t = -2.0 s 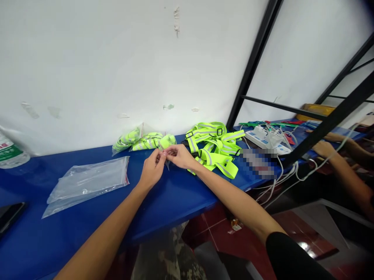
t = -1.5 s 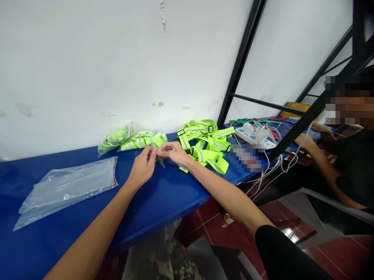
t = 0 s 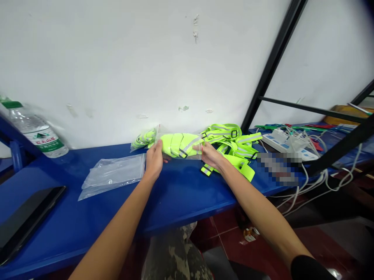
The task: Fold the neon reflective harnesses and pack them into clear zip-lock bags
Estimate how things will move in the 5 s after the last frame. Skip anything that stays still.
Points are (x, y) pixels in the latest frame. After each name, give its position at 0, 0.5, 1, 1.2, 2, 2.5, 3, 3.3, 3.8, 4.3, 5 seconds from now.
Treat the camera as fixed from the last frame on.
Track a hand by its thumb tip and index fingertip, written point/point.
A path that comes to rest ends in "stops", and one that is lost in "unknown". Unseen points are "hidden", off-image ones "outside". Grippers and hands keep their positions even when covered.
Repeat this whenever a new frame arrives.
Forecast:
clear zip-lock bag: (178, 147) (105, 158) (140, 152) stops
neon reflective harness: (179, 145) (192, 141) (191, 145) (180, 151) (187, 146) (187, 150) (182, 153) (185, 155) (185, 152) (185, 151) (183, 159)
left hand: (162, 140)/(166, 146) (99, 156)/(70, 158) (192, 154)/(190, 145) (185, 144)/(186, 148) (190, 156)/(179, 137) (190, 155)/(179, 135) unknown
right hand: (193, 149)/(193, 146) (210, 133)/(210, 134) (204, 130)/(204, 139) (193, 144)/(194, 136) (209, 140)/(211, 135) (197, 143)/(200, 139) (192, 154)/(185, 144) (192, 155)/(190, 152) (192, 148)/(194, 157) (195, 148)/(193, 148) (189, 150)/(182, 144)

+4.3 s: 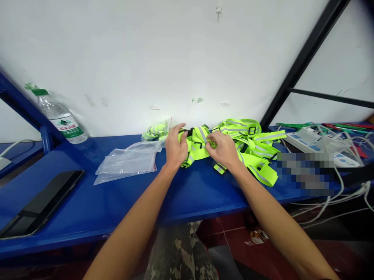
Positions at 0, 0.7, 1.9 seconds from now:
neon reflective harness: (196, 145) (193, 154) (192, 157)
left hand: (186, 134)/(188, 125) (197, 138)/(190, 124) (196, 147)/(194, 128)
right hand: (208, 143)/(205, 143) (201, 145)/(193, 137) (199, 145)/(195, 138)

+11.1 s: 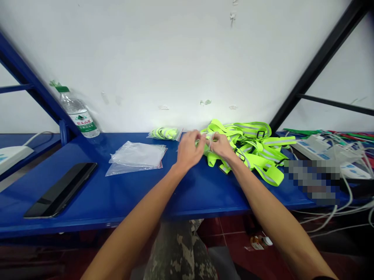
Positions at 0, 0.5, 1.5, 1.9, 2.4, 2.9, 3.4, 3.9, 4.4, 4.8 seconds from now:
clear zip-lock bag: (202, 138) (156, 138) (136, 151) stops
neon reflective harness: (202, 138) (215, 135) (216, 146) (212, 154) (213, 154) (215, 155) (218, 156) (221, 160) (217, 154) (220, 140)
left hand: (201, 134)/(199, 139) (140, 125)/(140, 131) (197, 129)/(195, 129) (200, 129)/(196, 129) (203, 141)/(202, 129) unknown
right hand: (206, 141)/(207, 142) (237, 120)/(235, 125) (239, 120)/(245, 110) (205, 129)/(203, 126) (210, 140)/(212, 133) (215, 138)/(210, 134) (214, 144)/(210, 139) (218, 144)/(210, 138) (241, 142)/(242, 129) (229, 136)/(229, 127)

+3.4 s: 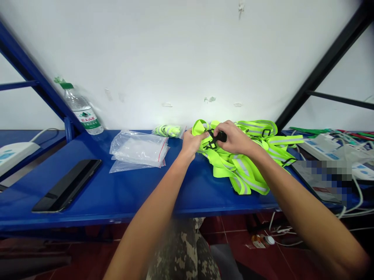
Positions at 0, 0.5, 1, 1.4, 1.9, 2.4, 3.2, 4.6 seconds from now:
clear zip-lock bag: (138, 148) (138, 148) (138, 148) (138, 148) (140, 152) (143, 156) stops
neon reflective harness: (223, 154) (226, 157) (222, 151) (225, 137) (205, 141) (214, 152) stops
clear zip-lock bag: (168, 131) (168, 131) (168, 131) (168, 131) (168, 131) (166, 133) (184, 136) (189, 136)
neon reflective harness: (168, 131) (168, 131) (168, 131) (168, 131) (168, 131) (166, 133) (183, 135) (188, 137)
left hand: (211, 133)/(204, 131) (209, 134)/(205, 132) (189, 122)/(180, 119) (220, 132)/(204, 114) (157, 143)/(148, 133) (162, 148)/(150, 145) (205, 140)/(196, 142) (198, 133)/(198, 138)
right hand: (218, 142)/(214, 137) (222, 142)/(213, 136) (247, 139)/(248, 126) (233, 134)/(233, 124) (203, 152)/(201, 141) (179, 133)/(183, 131) (203, 134)/(204, 131) (197, 137)/(199, 125)

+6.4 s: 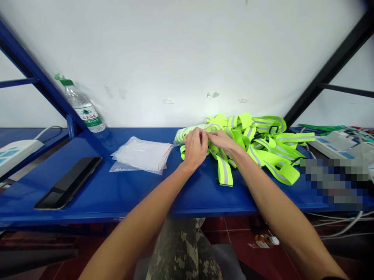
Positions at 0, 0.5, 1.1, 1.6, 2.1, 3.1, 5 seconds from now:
clear zip-lock bag: (191, 134) (202, 120) (137, 150) stops
neon reflective harness: (189, 134) (200, 120) (225, 134) (209, 138) (203, 124) (199, 133) (218, 132)
left hand: (204, 132)/(205, 137) (184, 117)/(186, 124) (132, 131)/(111, 115) (204, 128)/(202, 122) (201, 124)/(194, 116) (198, 116)/(203, 119) (166, 115)/(169, 115)

